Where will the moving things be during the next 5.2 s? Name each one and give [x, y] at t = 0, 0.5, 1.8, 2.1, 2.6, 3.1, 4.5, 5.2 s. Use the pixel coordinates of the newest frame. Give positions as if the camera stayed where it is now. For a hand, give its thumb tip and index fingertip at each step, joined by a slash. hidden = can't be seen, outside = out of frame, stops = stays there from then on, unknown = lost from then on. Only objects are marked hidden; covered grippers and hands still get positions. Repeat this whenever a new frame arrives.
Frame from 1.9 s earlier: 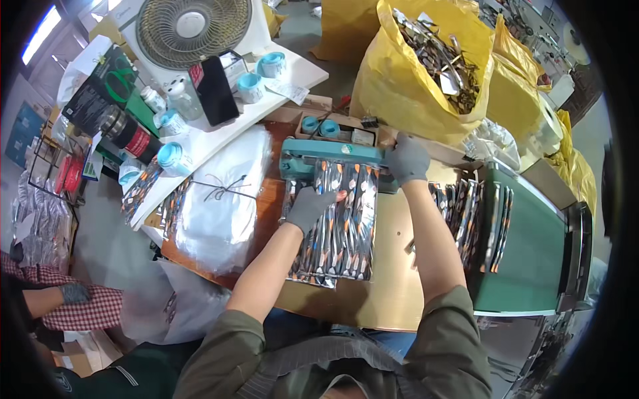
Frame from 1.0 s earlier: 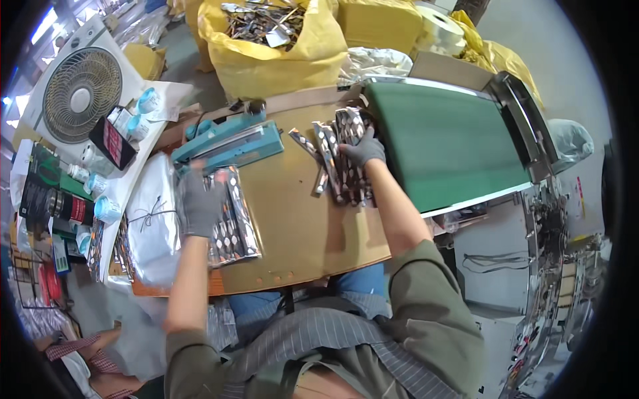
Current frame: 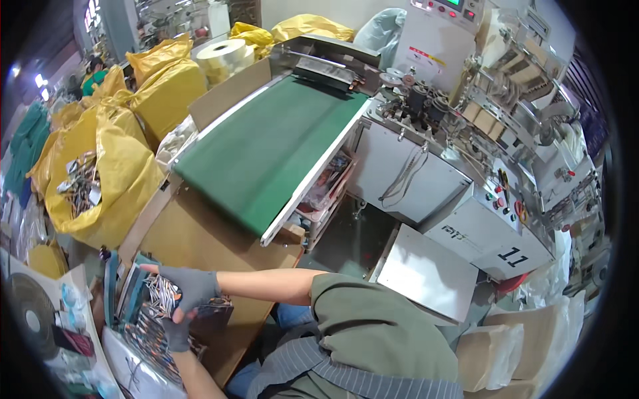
bundle of wrapped chopsticks: [185, 297] [237, 362] [261, 348] [257, 336] [181, 298] [170, 305] [165, 320] [165, 319]
clear plastic bag: hidden hidden [172, 317] [242, 331] [191, 290] [174, 293] [165, 321] [167, 318]
left hand: [185, 312]/[161, 297] [201, 360]/[199, 347] [215, 332]/[212, 339] [283, 358]/[275, 372] [160, 309]/[168, 313] [127, 292]/[132, 287] [139, 309]/[143, 311] [144, 304]/[147, 308]
right hand: [181, 323]/[146, 260] [189, 347]/[191, 350] [203, 296]/[192, 308] [263, 307]/[265, 312] [168, 251]/[166, 245] [173, 236]/[168, 228] [100, 267]/[102, 257] [125, 248]/[134, 248]

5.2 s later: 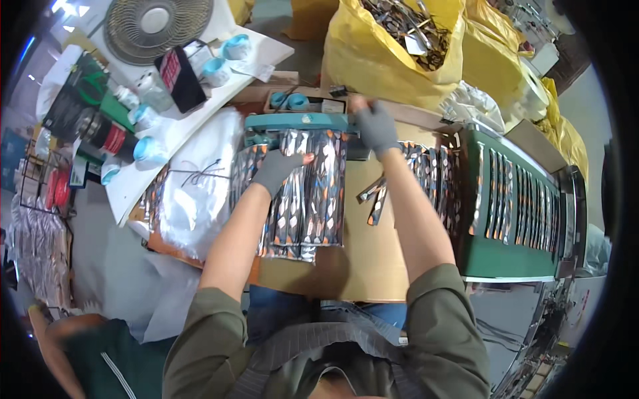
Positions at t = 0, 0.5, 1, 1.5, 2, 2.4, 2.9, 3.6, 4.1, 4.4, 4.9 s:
filled pack of wrapped chopsticks: [278, 224] [300, 201] [143, 271] [180, 294] [179, 286] [179, 286] [179, 286] [179, 286] [179, 286] [179, 286] hidden
bundle of wrapped chopsticks: [310, 190] [218, 276] hidden hidden hidden hidden hidden hidden hidden hidden hidden
clear plastic bag: [310, 190] [218, 276] hidden hidden hidden hidden hidden hidden hidden hidden hidden
bundle of wrapped chopsticks: [429, 185] [429, 185] [429, 185] [429, 185] [429, 185] [429, 185] [429, 185] [415, 187] [385, 192] [371, 235] [323, 314]
clear plastic bag: hidden hidden hidden hidden [194, 206] [236, 209] [344, 249] [377, 185] [377, 185] [377, 185] [287, 237]
large translucent plastic sack: [170, 299] [170, 299] [170, 299] [173, 296] [177, 288] stops
left hand: [313, 159]/[303, 157] [212, 273]/[204, 258] [137, 303]/[123, 296] [145, 333]/[158, 340] [190, 222]/[186, 213] [246, 195]/[250, 204] [307, 257]/[324, 246] [411, 174]/[389, 163] [380, 234]/[371, 185] [365, 263]/[366, 212] [313, 238]/[324, 222]
right hand: [367, 107]/[367, 114] [305, 198]/[307, 193] [155, 293]/[142, 247] [187, 303]/[168, 294] [266, 305]/[269, 287] [377, 300]/[376, 281] [393, 230]/[405, 210] [425, 168]/[442, 181] [389, 227]/[396, 182] [352, 267]/[387, 198] [323, 268]/[312, 247]

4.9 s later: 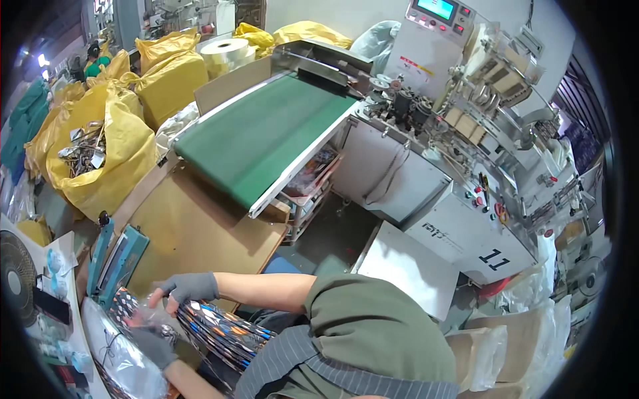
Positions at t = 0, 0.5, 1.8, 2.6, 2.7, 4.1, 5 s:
teal heat sealer with lever: [100, 254] [100, 254] [100, 254] [100, 254] [100, 254] [108, 266] [100, 258]
filled pack of wrapped chopsticks: [127, 307] [127, 307] [127, 307] [127, 307] [127, 307] [127, 307] [197, 390]
bundle of wrapped chopsticks: [225, 334] [221, 326] [158, 241] [169, 262] [170, 263] [153, 293] [172, 375]
clear plastic bag: [155, 321] [197, 307] [166, 241] [170, 258] [171, 259] [154, 294] [172, 374]
left hand: [156, 305]/[158, 293] [195, 344]/[203, 339] [137, 269]/[137, 271] [124, 266]/[129, 266] [124, 269]/[128, 267] [130, 302]/[119, 313] outside
right hand: [170, 311]/[159, 310] [201, 305]/[194, 321] [167, 211]/[167, 207] [163, 202]/[177, 201] [163, 202]/[176, 201] [118, 224]/[123, 221] [171, 366]/[172, 371]

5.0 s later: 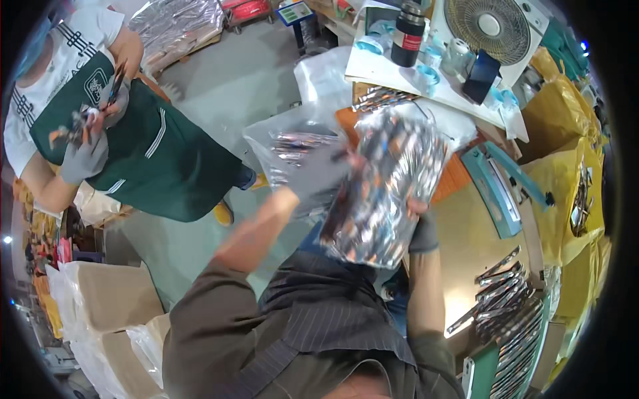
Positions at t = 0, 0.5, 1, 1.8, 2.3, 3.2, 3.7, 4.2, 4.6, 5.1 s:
filled pack of wrapped chopsticks: [369, 209] [278, 172] [315, 173] hidden hidden hidden hidden hidden hidden hidden
bundle of wrapped chopsticks: [389, 185] [291, 169] [315, 173] hidden hidden hidden hidden hidden hidden hidden
clear plastic bag: [389, 185] [291, 169] [315, 173] hidden hidden hidden hidden hidden hidden hidden
large translucent plastic sack: [295, 155] [283, 173] [312, 171] hidden hidden [312, 173] stops
small bunch of chopstick wrappers: hidden hidden hidden [510, 398] [508, 395] [478, 349] [479, 304] [470, 273] [496, 298] [491, 325]
bare wooden chopsticks: hidden hidden hidden hidden hidden hidden hidden [506, 303] [449, 303] [531, 329]
left hand: [357, 169]/[349, 159] [239, 155]/[243, 157] [297, 162]/[291, 164] [474, 275]/[479, 273] [458, 267]/[459, 263] [470, 351]/[451, 360] [452, 306]/[441, 319] [449, 281]/[437, 289] [469, 311]/[462, 314] [465, 313]/[449, 325]
right hand: [408, 204]/[396, 193] [272, 168]/[265, 153] [384, 188]/[395, 169] [507, 391]/[499, 397] outside [471, 361]/[480, 358] [484, 308]/[474, 304] [521, 298]/[517, 299] [490, 321]/[494, 302] [533, 319]/[514, 324]

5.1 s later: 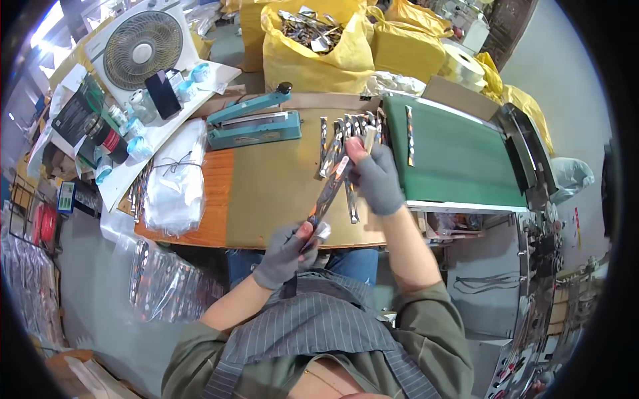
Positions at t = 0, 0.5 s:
bare wooden chopsticks: [367, 142] [376, 161]
right hand: [351, 140]/[349, 164] [360, 160]/[351, 170]

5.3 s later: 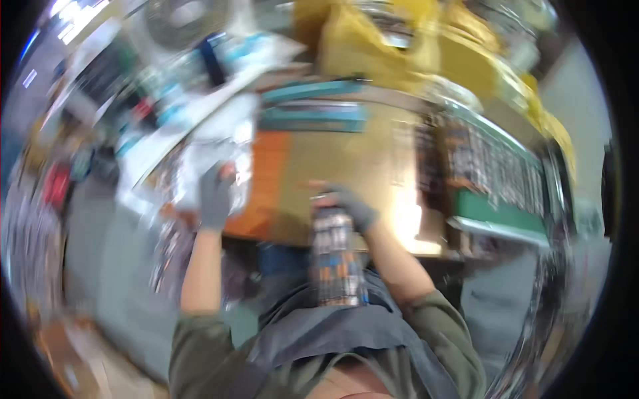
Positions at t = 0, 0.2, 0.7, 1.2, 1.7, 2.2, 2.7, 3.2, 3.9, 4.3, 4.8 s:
teal heat sealer with lever: [310, 92] [310, 92] [310, 92] [310, 92] [310, 92] [310, 92] [290, 91] [294, 106] [299, 94] stops
bundle of wrapped chopsticks: [336, 254] [309, 258] [333, 254] [361, 193] [369, 155] [342, 158] [299, 161] [301, 160] [294, 175] stops
clear plastic bag: [218, 160] [252, 191] [346, 188] [362, 194] [370, 155] [342, 158] [299, 158] [301, 157] [294, 175] stops
left hand: [231, 171]/[232, 177] [256, 194]/[266, 195] [325, 225]/[314, 230] [342, 145]/[335, 142] [336, 118]/[338, 114] [346, 120]/[330, 92] [297, 136]/[295, 139] [296, 139]/[295, 139] [213, 60]/[173, 60] [222, 75]/[193, 71] [227, 205]/[224, 208]
right hand: [315, 201]/[300, 186] [294, 205]/[287, 196] [344, 208]/[325, 204] [391, 173]/[394, 170] [415, 129]/[411, 129] [374, 126]/[379, 139] [321, 65]/[331, 65] [340, 93]/[346, 96] [359, 187]/[370, 169] [357, 188]/[371, 168] [364, 192]/[381, 176]

